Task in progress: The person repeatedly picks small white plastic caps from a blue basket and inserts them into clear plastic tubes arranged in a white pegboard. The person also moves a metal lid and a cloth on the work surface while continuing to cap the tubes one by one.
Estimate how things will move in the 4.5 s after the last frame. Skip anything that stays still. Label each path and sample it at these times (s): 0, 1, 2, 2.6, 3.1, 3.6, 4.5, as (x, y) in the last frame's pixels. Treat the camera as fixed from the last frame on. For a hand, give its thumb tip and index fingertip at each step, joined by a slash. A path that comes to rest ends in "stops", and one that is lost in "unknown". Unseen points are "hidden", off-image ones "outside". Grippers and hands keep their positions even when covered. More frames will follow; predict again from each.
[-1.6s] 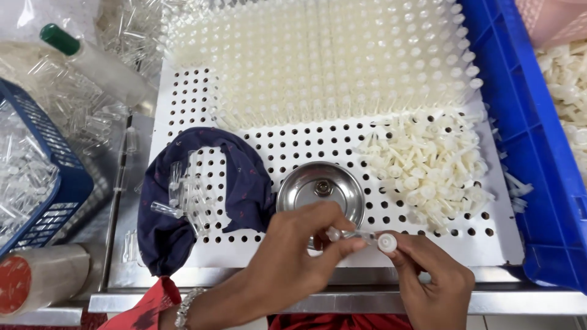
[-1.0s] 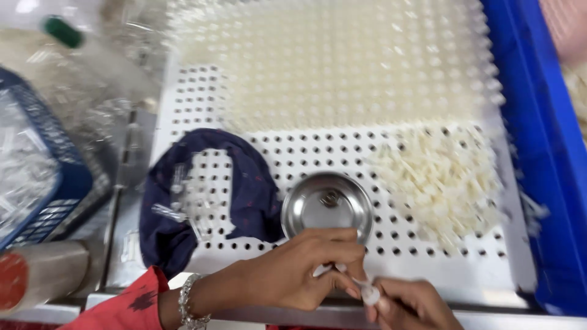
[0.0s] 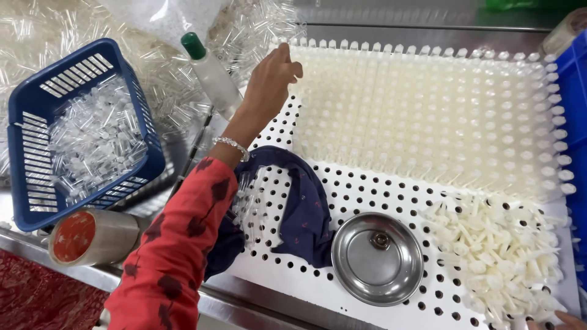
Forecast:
clear plastic tube: hidden hidden hidden (372, 308) (368, 329) hidden hidden
white plastic cap with stem: hidden hidden outside (384, 325) outside hidden hidden
left hand: (284, 72)/(294, 73) (257, 187)/(273, 189) (359, 260)/(395, 254) (359, 310)/(370, 306) (354, 323)/outside (261, 82)/(268, 78) (259, 199)/(280, 181)
right hand: (539, 294)/(556, 292) (540, 310)/(550, 319) outside/(454, 325) (396, 326)/(393, 319) outside (503, 321)/(512, 312) outside

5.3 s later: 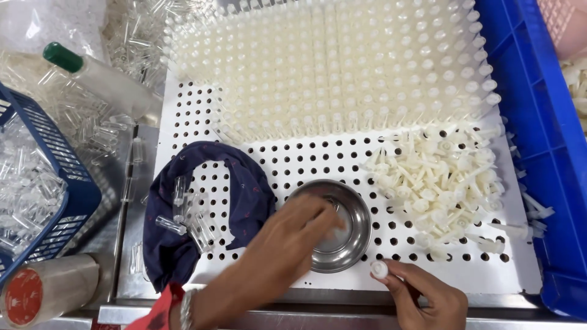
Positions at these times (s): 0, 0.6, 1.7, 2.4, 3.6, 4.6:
white plastic cap with stem: (379, 270) (357, 303) hidden hidden hidden hidden
white plastic cap with stem: hidden hidden hidden (450, 269) (445, 282) (360, 312)
left hand: (316, 242)/(336, 226) (315, 294)/(325, 298) (210, 164)/(190, 160) (228, 196)/(232, 180) (322, 244)/(354, 230) (328, 302)/(337, 308)
right hand: (382, 273)/(385, 261) (362, 302)/(367, 318) (458, 246)/(469, 229) (450, 275)/(466, 254) (444, 282)/(429, 279) (364, 312)/(359, 322)

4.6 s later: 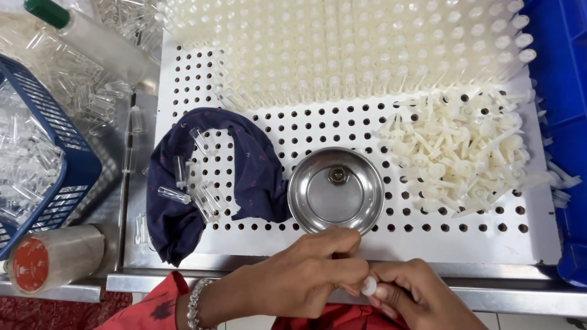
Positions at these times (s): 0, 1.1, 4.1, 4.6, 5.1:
white plastic cap with stem: (369, 286) (323, 200) hidden hidden hidden
left hand: (338, 277)/(348, 283) (292, 198)/(299, 190) outside (173, 108)/(186, 95) (219, 171)/(223, 159)
right hand: (371, 285)/(365, 295) (390, 246)/(392, 212) unknown

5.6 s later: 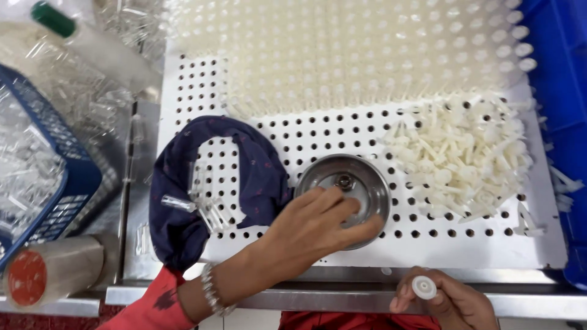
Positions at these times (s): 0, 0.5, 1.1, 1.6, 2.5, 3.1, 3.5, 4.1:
clear plastic tube: (270, 203) (337, 231) (356, 274) hidden hidden hidden hidden hidden
white plastic cap with stem: (424, 287) (384, 245) (367, 283) hidden hidden hidden hidden hidden
clear plastic tube: hidden hidden hidden hidden (210, 170) hidden hidden (349, 250)
white plastic cap with stem: hidden hidden hidden hidden hidden (421, 245) (433, 246) (374, 254)
left hand: (337, 227)/(377, 220) (341, 231)/(354, 222) (343, 271)/(338, 269) (221, 124)/(211, 111) (212, 165)/(192, 168) (277, 140)/(298, 127) (331, 214)/(364, 200) (339, 257)/(339, 249)
right hand: (428, 285)/(406, 290) (389, 250)/(387, 237) (379, 286)/(371, 279) (473, 252)/(469, 235) (489, 223)/(486, 227) (422, 248)/(422, 238) (434, 246)/(431, 239) (388, 251)/(380, 238)

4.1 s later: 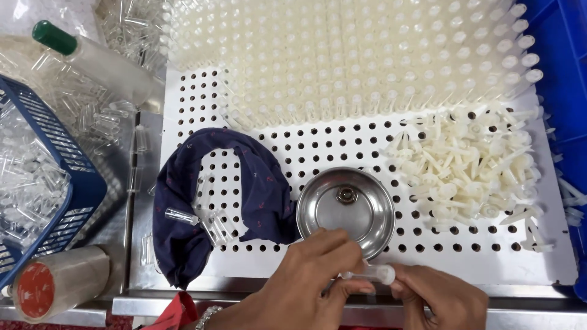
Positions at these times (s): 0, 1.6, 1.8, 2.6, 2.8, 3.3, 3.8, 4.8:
clear plastic tube: hidden hidden hidden hidden hidden (369, 292) (351, 293) hidden
white plastic cap with stem: hidden hidden (489, 254) (427, 255) (419, 260) (385, 292) (365, 300) hidden
left hand: (349, 282)/(349, 274) (208, 135)/(181, 121) (217, 182)/(196, 175) (336, 247)/(377, 227) (325, 227)/(363, 202) (363, 303)/(347, 293) (312, 266)/(329, 272) (223, 235)/(225, 222)

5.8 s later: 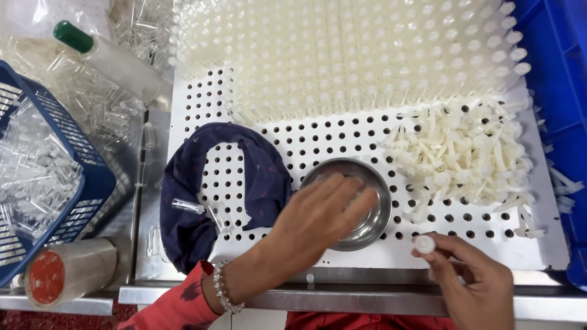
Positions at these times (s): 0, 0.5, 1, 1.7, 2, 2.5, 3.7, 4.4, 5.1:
clear plastic tube: (326, 193) (365, 259) (362, 274) hidden hidden hidden hidden hidden hidden
white plastic cap with stem: (424, 244) (393, 264) (374, 286) hidden hidden hidden hidden hidden hidden
clear plastic tube: (188, 206) (188, 206) (188, 206) (188, 206) (188, 206) (241, 159) (352, 242) (328, 233) hidden
white plastic cap with stem: hidden hidden hidden (423, 219) (471, 228) (421, 227) (384, 250) (343, 248) hidden
left hand: (336, 209)/(367, 194) (369, 263)/(360, 255) (330, 258)/(338, 251) (193, 55)/(200, 51) (181, 123)/(199, 123) (241, 169)/(243, 157) (357, 248)/(353, 237) (296, 226)/(315, 222) (197, 125)/(211, 111)
right hand: (429, 252)/(424, 237) (414, 265)/(406, 248) (386, 300)/(388, 305) (440, 224)/(442, 214) (481, 238)/(481, 237) (440, 235)/(436, 228) (401, 254)/(395, 238) (378, 271)/(380, 258) (441, 191)/(452, 179)

